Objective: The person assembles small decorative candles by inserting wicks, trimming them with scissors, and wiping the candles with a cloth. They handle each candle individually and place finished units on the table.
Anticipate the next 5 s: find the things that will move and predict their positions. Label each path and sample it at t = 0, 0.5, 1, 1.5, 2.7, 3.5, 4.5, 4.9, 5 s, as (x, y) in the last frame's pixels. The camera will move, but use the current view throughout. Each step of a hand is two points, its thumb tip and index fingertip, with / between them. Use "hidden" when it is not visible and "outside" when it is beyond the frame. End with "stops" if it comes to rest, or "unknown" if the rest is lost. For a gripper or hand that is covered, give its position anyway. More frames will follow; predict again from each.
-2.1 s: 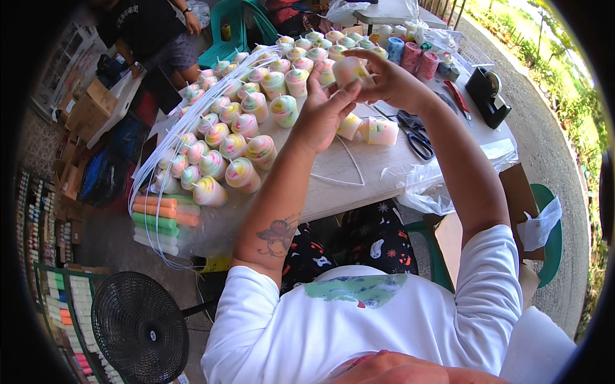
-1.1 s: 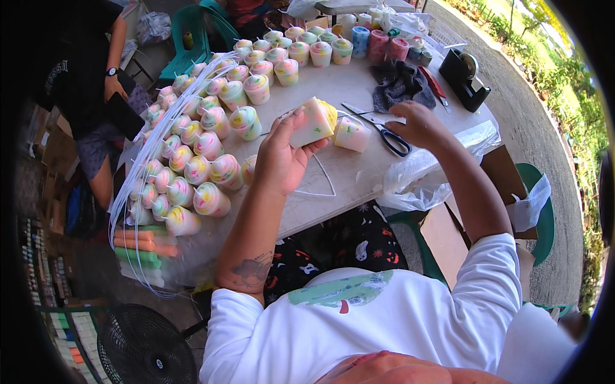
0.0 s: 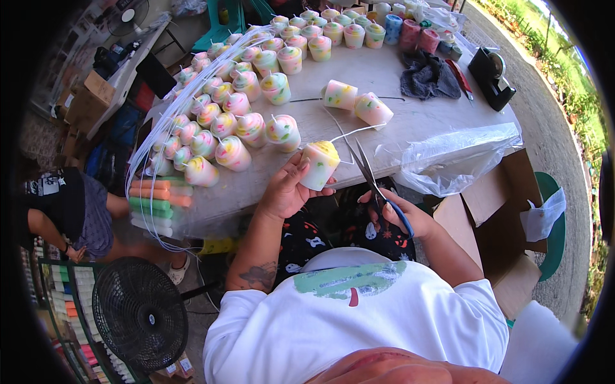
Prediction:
pastel candle with yellow swirl top: (319, 164) (325, 172) (324, 173) (273, 92) (269, 106) stops
pastel candle with pink top and green flecks: (374, 110) (374, 110) (374, 110) (374, 110) (381, 126) stops
large scissors with dark blue handles: (376, 190) (370, 182) (392, 177) (447, 114) stops
left hand: (303, 162)/(321, 150) (313, 171)/(327, 151) (313, 176)/(325, 148) (279, 98)/(260, 77) (371, 159)/(377, 125) (388, 166)/(381, 165) (401, 158)/(400, 157) stops
right hand: (385, 211)/(363, 201) (373, 203)/(357, 191) (380, 187)/(377, 179) (456, 123)/(459, 105) (427, 146)/(423, 142) (396, 175)/(395, 166) (409, 166)/(410, 158) (415, 162)/(414, 155) (416, 160)/(414, 155)

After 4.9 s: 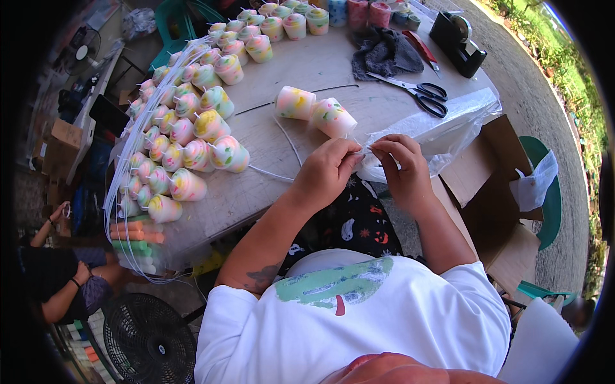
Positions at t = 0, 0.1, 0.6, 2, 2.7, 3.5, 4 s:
left hand: (357, 156)/(356, 150) (356, 155)/(355, 149) (345, 144)/(342, 144) (344, 145)/(339, 147) (346, 145)/(338, 147) (346, 143)/(338, 148) (344, 140)/(335, 147)
right hand: (378, 154)/(375, 148) (379, 152)/(375, 147) (356, 150)/(350, 155) (347, 158)/(350, 150) (357, 156)/(348, 154) (355, 155)/(355, 151) (360, 153)/(354, 146)

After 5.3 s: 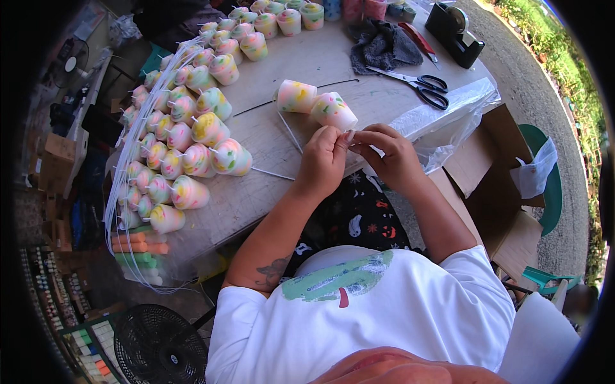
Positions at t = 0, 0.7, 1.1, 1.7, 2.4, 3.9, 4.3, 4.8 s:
pastel candle with pink top and green flecks: (333, 112) (333, 112) (333, 112) (337, 111) (316, 121) (350, 144) (340, 139) (351, 132)
large scissors with dark blue handles: (413, 83) (413, 83) (413, 83) (413, 83) (413, 83) (424, 100) (426, 130) (424, 142)
left hand: (348, 133)/(343, 142) (350, 131)/(341, 140) (346, 130)/(340, 140) (322, 115)/(344, 86) (338, 145)/(304, 103) (361, 156)/(345, 122) (352, 154)/(329, 119) (358, 150)/(344, 115)
right hand: (357, 149)/(356, 136) (365, 157)/(364, 145) (356, 154)/(361, 139) (371, 139)/(370, 109) (322, 126)/(314, 112) (430, 121)/(425, 108) (406, 164)/(411, 139) (398, 163)/(406, 136)

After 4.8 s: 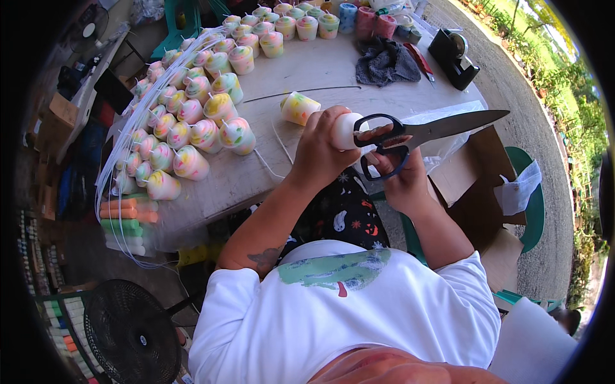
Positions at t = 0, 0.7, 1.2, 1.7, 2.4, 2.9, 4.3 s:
pastel candle with pink top and green flecks: (346, 132) (338, 131) (337, 127) (332, 131) (266, 131) (261, 91) (248, 75)
pastel candle with yellow and green patches: (301, 108) (301, 108) (301, 108) (301, 108) (301, 108) (301, 108) (317, 96)
large scissors with dark blue handles: (408, 136) (403, 136) (446, 152) (459, 147) (333, 181) (365, 162) (396, 109)
left hand: (350, 148)/(342, 114) (344, 146)/(335, 112) (339, 141)/(329, 107) (342, 143)/(331, 107) (259, 121)/(267, 112) (283, 101)/(253, 74) (329, 106)/(310, 88)
right hand: (385, 156)/(394, 131) (377, 157)/(384, 132) (379, 159)/(393, 129) (380, 147)/(392, 124) (343, 203)/(333, 209) (357, 181)/(363, 179) (390, 57)/(401, 54)

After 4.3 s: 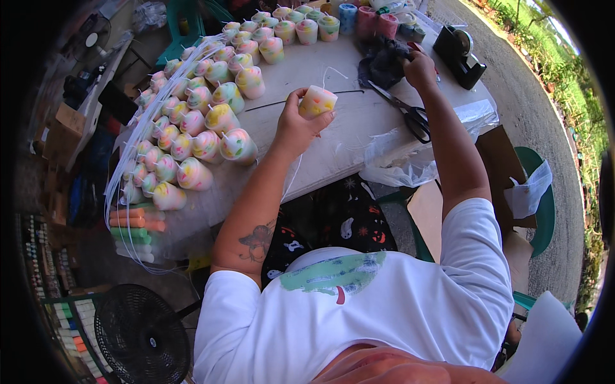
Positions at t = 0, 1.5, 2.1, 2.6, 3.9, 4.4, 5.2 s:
pastel candle with yellow and green patches: (317, 104) (319, 113) (315, 124) (308, 122) stops
left hand: (330, 113)/(310, 94) (333, 130)/(316, 98) (298, 132)/(322, 103) (333, 162)/(326, 160) (346, 148)/(344, 147) (341, 147)/(340, 145) (337, 148)/(335, 147)
right hand: (393, 58)/(403, 54) (387, 69)/(374, 41) (358, 149)/(355, 141) (345, 165)/(343, 158) (356, 154)/(355, 150) (356, 153)/(356, 151) (345, 158)/(343, 154)

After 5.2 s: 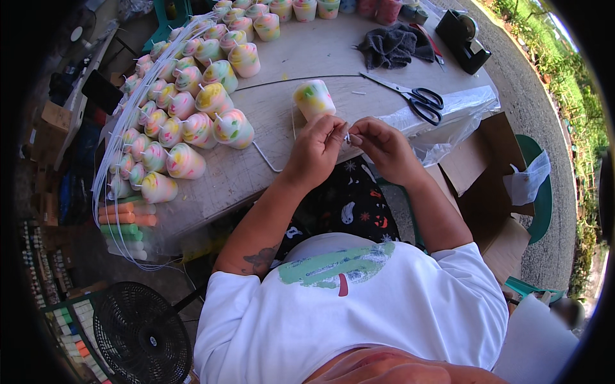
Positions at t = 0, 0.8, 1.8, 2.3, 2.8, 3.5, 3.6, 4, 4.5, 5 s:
pastel candle with yellow and green patches: (314, 101) (314, 101) (314, 101) (314, 101) (314, 101) (314, 101) (314, 101) (314, 101) (314, 96) (368, 119)
left hand: (344, 128)/(341, 128) (343, 127)/(340, 132) (346, 130)/(336, 132) (345, 133)/(336, 133) (342, 128)/(335, 131) (341, 129)/(337, 130) (341, 129)/(336, 130) (343, 126)/(337, 129) (294, 110)/(291, 74) (311, 145)/(308, 138)
right hand: (352, 139)/(350, 135) (352, 139)/(345, 142) (353, 136)/(347, 140) (354, 139)/(346, 140) (351, 138)/(351, 135) (352, 138)/(348, 131) (354, 140)/(351, 134) (361, 142)/(359, 137) (318, 132)/(337, 87) (375, 142)/(381, 84)

